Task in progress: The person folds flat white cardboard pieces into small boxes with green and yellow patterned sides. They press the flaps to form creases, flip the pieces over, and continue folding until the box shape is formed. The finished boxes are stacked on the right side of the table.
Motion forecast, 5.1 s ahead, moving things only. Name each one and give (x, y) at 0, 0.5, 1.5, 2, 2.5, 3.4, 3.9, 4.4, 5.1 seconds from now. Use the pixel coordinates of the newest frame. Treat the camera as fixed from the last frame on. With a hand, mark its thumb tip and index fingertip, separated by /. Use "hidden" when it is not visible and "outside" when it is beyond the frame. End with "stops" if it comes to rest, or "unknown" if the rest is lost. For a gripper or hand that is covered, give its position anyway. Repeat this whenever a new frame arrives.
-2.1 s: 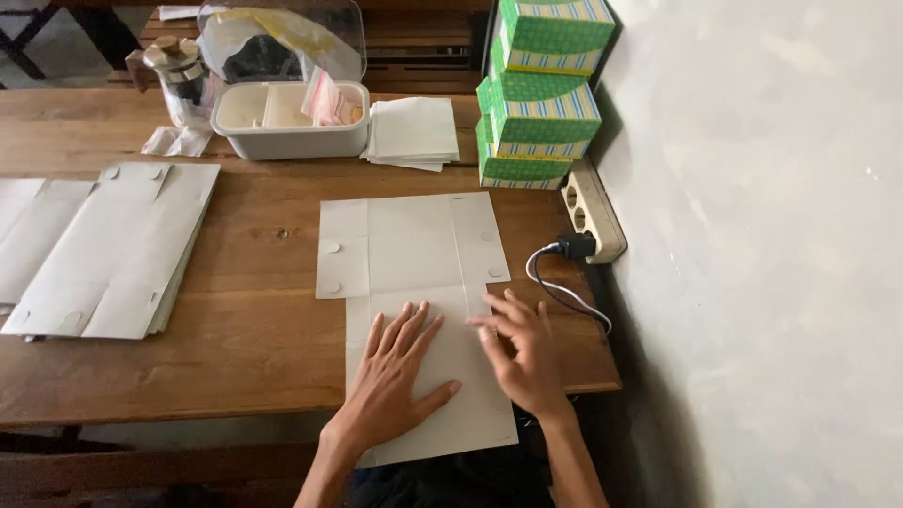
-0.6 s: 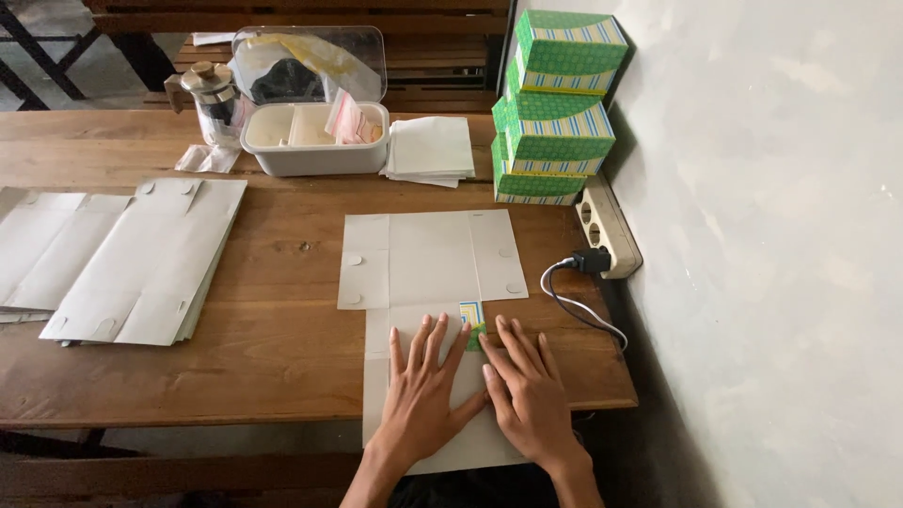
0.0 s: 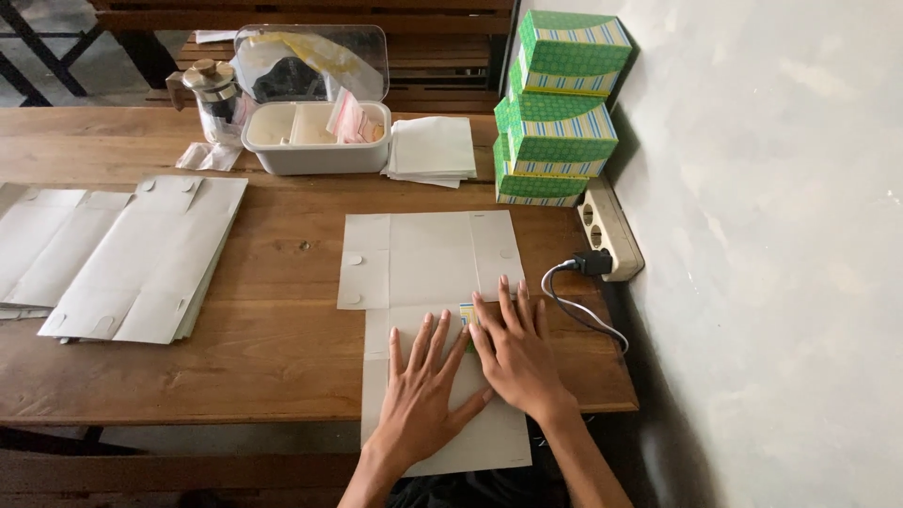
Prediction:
right hand: (473, 330)/(473, 294) (475, 347)/(475, 306) (473, 322)/(470, 287) (480, 369)/(480, 326) (482, 387)/(484, 344) (471, 335)/(475, 295) (485, 387)/(484, 343) (484, 364)/(481, 325) (477, 354)/(475, 312)

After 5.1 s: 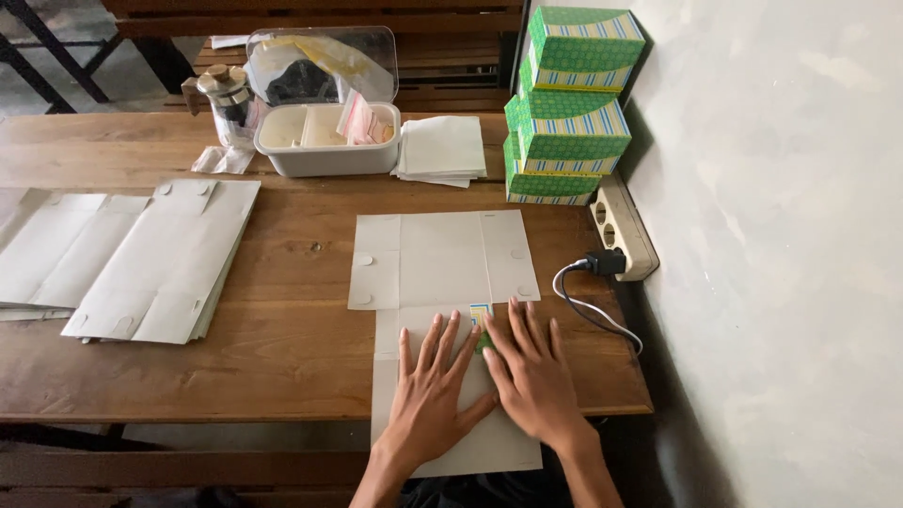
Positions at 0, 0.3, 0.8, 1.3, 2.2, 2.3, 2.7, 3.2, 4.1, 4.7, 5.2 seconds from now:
left hand: (498, 394)/(480, 326) (496, 391)/(478, 327) (499, 393)/(476, 329) (498, 393)/(477, 328) (429, 350)/(428, 325) (411, 345)/(414, 323) (418, 361)/(377, 324) (432, 376)/(411, 329) (423, 370)/(404, 317) (423, 371)/(396, 317) (415, 403)/(402, 349)
right hand: (486, 354)/(485, 311) (494, 377)/(491, 336) (481, 335)/(481, 297) (494, 376)/(492, 335) (456, 379)/(478, 327) (446, 377)/(463, 327) (432, 376)/(445, 322) (431, 371)/(423, 319) (419, 376)/(413, 334) stops

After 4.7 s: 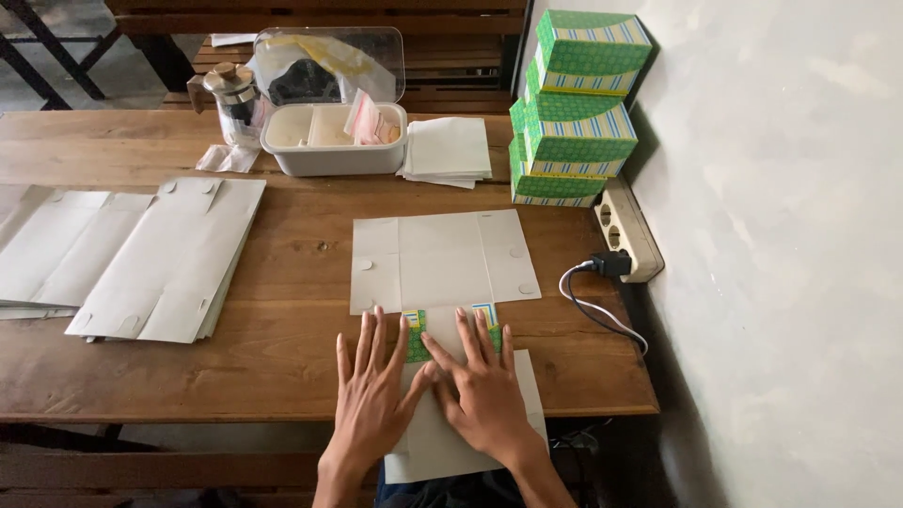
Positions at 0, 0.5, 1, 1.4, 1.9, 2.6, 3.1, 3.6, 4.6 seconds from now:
left hand: (430, 370)/(403, 317) (423, 403)/(409, 349) (419, 356)/(407, 313) (417, 381)/(414, 345) (413, 400)/(411, 359) (420, 357)/(407, 313) (416, 357)/(414, 335) (409, 392)/(412, 358) (414, 365)/(414, 327)

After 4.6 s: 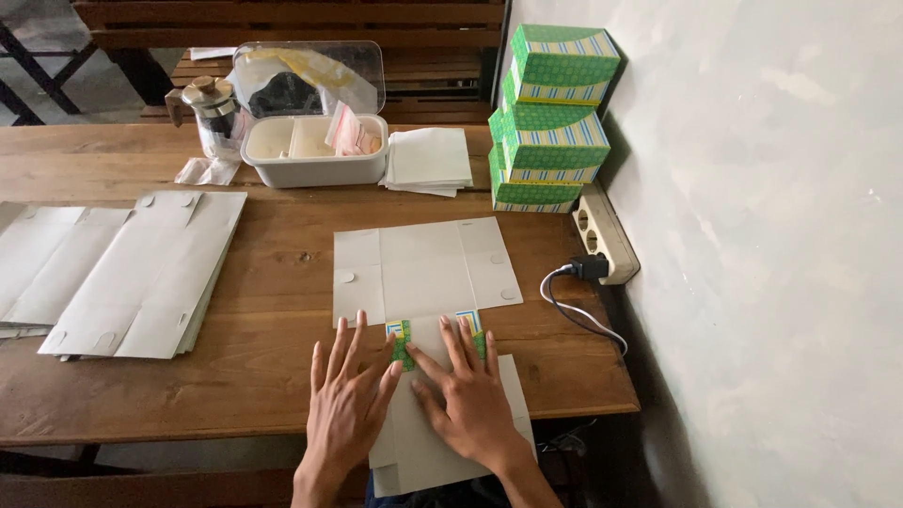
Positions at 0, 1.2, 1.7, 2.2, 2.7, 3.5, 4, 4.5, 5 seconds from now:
left hand: (398, 373)/(397, 335) (359, 350)/(416, 343) (369, 357)/(373, 353) (312, 361)/(317, 317) (350, 296)/(344, 298) (477, 366)/(456, 299) (480, 374)/(466, 310) stops
right hand: (413, 385)/(408, 344) (514, 338)/(468, 330) (516, 351)/(477, 347) (526, 310)/(515, 297) (490, 290)/(488, 302) (476, 362)/(466, 327) (474, 368)/(465, 337) (461, 350)/(464, 309) (456, 336)/(463, 294)

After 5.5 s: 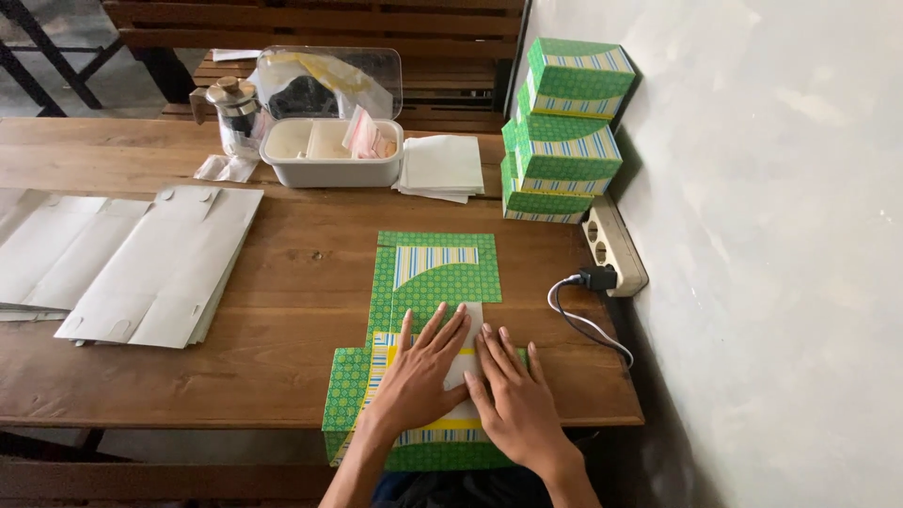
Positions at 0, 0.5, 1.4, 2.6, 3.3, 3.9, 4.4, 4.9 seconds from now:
left hand: (474, 380)/(470, 316) (485, 381)/(475, 316) (480, 379)/(471, 315) (482, 379)/(469, 315) (458, 354)/(449, 313) (421, 361)/(357, 305) (418, 358)/(366, 314) (414, 362)/(369, 315)
right hand: (466, 378)/(476, 332) (463, 326)/(474, 293) (471, 370)/(477, 331) (477, 379)/(474, 339) (466, 331)/(473, 301) (433, 375)/(460, 325) (416, 358)/(433, 315) (410, 358)/(431, 314)

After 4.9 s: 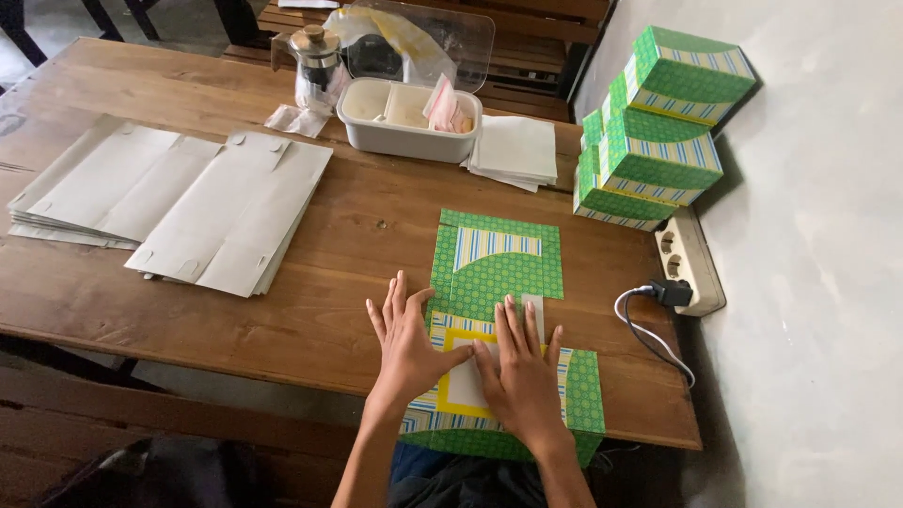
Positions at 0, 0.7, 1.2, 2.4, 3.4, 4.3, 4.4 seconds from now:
left hand: (473, 348)/(432, 293) (465, 237)/(438, 220) (455, 200)/(447, 202) (443, 299)/(427, 266) (475, 361)/(460, 310) (475, 361)/(462, 310) (475, 373)/(463, 319)
right hand: (477, 345)/(498, 303) (477, 347)/(500, 301) (478, 347)/(502, 301) (479, 350)/(503, 305) (476, 357)/(472, 316) (472, 361)/(467, 314) (470, 363)/(469, 318)

